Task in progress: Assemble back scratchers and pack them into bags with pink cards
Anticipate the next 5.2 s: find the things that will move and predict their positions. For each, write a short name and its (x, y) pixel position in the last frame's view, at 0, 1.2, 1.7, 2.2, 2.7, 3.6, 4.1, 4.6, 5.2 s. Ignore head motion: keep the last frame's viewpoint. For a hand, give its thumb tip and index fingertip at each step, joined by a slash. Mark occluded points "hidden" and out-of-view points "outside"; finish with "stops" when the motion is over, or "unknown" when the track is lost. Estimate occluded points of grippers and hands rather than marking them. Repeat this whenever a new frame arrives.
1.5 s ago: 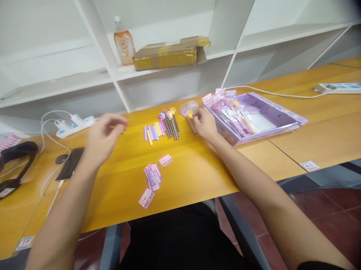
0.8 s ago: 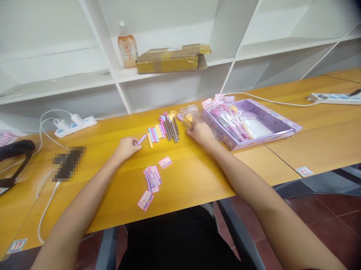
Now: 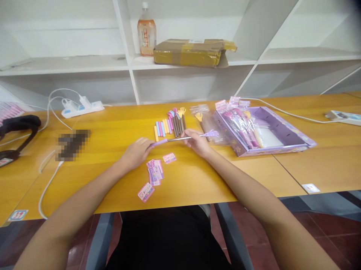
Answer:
purple handle grip: (160, 143) (164, 148) (165, 149) (147, 138) (149, 141) (153, 148) (158, 151) (156, 149) (106, 135)
telescopic scratcher rod with purple claw: (195, 137) (198, 138) (194, 140) (176, 134) (173, 137) (168, 145) (166, 149) (165, 147) (173, 129)
left hand: (153, 146)/(154, 146) (157, 152)/(160, 150) (158, 152)/(162, 150) (146, 140)/(145, 140) (147, 144)/(145, 144) (156, 149)/(155, 144) (158, 152)/(159, 151) (157, 150)/(154, 151) (106, 136)/(106, 137)
right hand: (186, 131)/(183, 137) (188, 136)/(187, 140) (182, 135)/(173, 137) (186, 133)/(182, 131) (183, 136)/(181, 138) (173, 144)/(173, 145) (169, 149)/(168, 148) (171, 145)/(171, 149) (230, 124)/(229, 129)

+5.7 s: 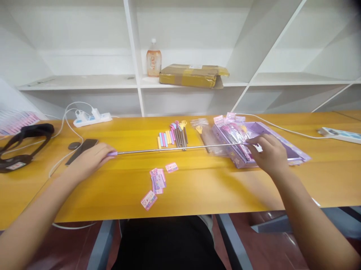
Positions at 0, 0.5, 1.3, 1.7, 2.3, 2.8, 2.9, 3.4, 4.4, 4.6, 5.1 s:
purple handle grip: (112, 154) (118, 154) hidden hidden hidden (112, 164) (116, 163) (114, 164) hidden hidden hidden
telescopic scratcher rod with purple claw: (184, 148) (185, 150) (169, 148) (168, 153) (171, 147) (182, 160) (184, 160) (184, 161) (177, 144) (175, 149) (174, 153)
left hand: (114, 158)/(115, 154) (113, 159)/(121, 156) (157, 151)/(160, 152) (152, 157)/(161, 153) (145, 153)/(155, 148) (97, 170)/(113, 163) (101, 168)/(117, 162) (103, 169)/(116, 162) (157, 145)/(163, 143) (161, 152)/(165, 148) (156, 158)/(163, 154)
right hand: (245, 144)/(246, 145) (243, 147)/(243, 147) (177, 146)/(178, 150) (177, 151)/(176, 154) (183, 145)/(183, 149) (246, 156)/(245, 159) (244, 156)/(243, 158) (245, 158)/(242, 158) (196, 140)/(192, 144) (186, 146)/(183, 150) (181, 152)/(181, 154)

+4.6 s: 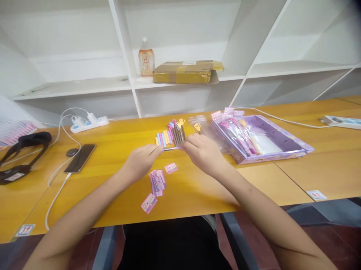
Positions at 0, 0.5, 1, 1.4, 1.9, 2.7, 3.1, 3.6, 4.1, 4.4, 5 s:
purple handle grip: hidden hidden hidden (104, 162) (104, 170) (155, 150) (152, 155) (149, 153) hidden hidden hidden
telescopic scratcher rod with purple claw: (173, 149) (171, 153) (171, 153) (181, 156) (180, 160) (168, 146) (164, 148) (159, 145) (170, 146) (167, 146) (187, 129)
clear plastic bag: hidden hidden hidden hidden hidden hidden (206, 130) (212, 120) (145, 152) (146, 148) (137, 147)
left hand: (158, 153)/(162, 149) (154, 159)/(161, 154) (141, 158)/(153, 153) (89, 167)/(104, 161) (103, 173)/(108, 166) (155, 151)/(156, 149) (154, 156)/(155, 155) (151, 152)/(152, 148) (167, 166)/(170, 159) (164, 162)/(166, 165) (143, 146)/(147, 148)
right hand: (183, 146)/(180, 149) (178, 152)/(179, 153) (187, 152)/(186, 155) (259, 149)/(256, 151) (256, 150)/(253, 149) (191, 130)/(192, 131) (211, 135)/(213, 135) (213, 129)/(212, 131) (161, 173)/(152, 165) (175, 149)/(174, 152) (187, 137)/(186, 139)

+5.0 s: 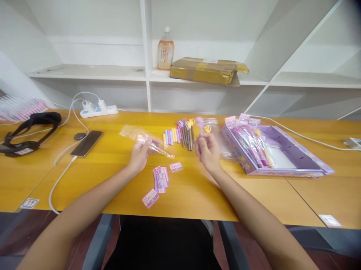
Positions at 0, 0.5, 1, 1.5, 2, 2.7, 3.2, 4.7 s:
purple handle grip: hidden hidden (174, 157) (173, 148) (162, 153) (161, 152) (164, 155) (175, 218)
telescopic scratcher rod with purple claw: (201, 129) (171, 148) (163, 151) (152, 139) (145, 141) (146, 137) (154, 136) (173, 188)
clear plastic bag: (146, 140) (144, 140) (151, 142) (141, 137) (148, 144) (151, 142) (154, 139) (174, 207)
left hand: (152, 139)/(155, 143) (147, 135)/(147, 138) (165, 151)/(165, 150) (142, 133)/(142, 134) (165, 153)/(166, 153) (162, 148)/(163, 148) (173, 169)/(173, 163) (177, 172)/(176, 164)
right hand: (199, 138)/(197, 139) (179, 153)/(174, 150) (175, 158)/(171, 144) (181, 156)/(176, 148) (173, 167)/(174, 152) (176, 164)/(174, 164) (169, 164)/(173, 158) (180, 170)/(181, 165)

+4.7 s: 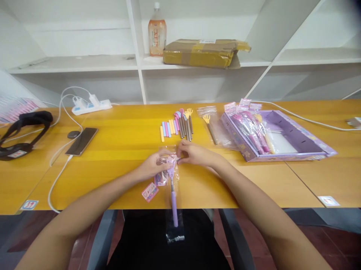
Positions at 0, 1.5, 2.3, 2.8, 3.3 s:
purple handle grip: (174, 209) (172, 222) (170, 227) stops
telescopic scratcher rod with purple claw: (171, 181) (170, 187) (169, 192) stops
clear plastic bag: (173, 199) (171, 201) (169, 204) stops
pink card: (171, 160) (168, 152) (168, 161) (170, 164) (171, 166)
left hand: (174, 165)/(174, 157) (171, 158)/(174, 153) (171, 156)/(172, 153) (171, 160)/(172, 154) (171, 172)/(176, 159)
right hand: (179, 163)/(179, 157) (171, 153)/(170, 149) (170, 152)/(169, 146) (170, 156)/(167, 143) (173, 173)/(161, 154)

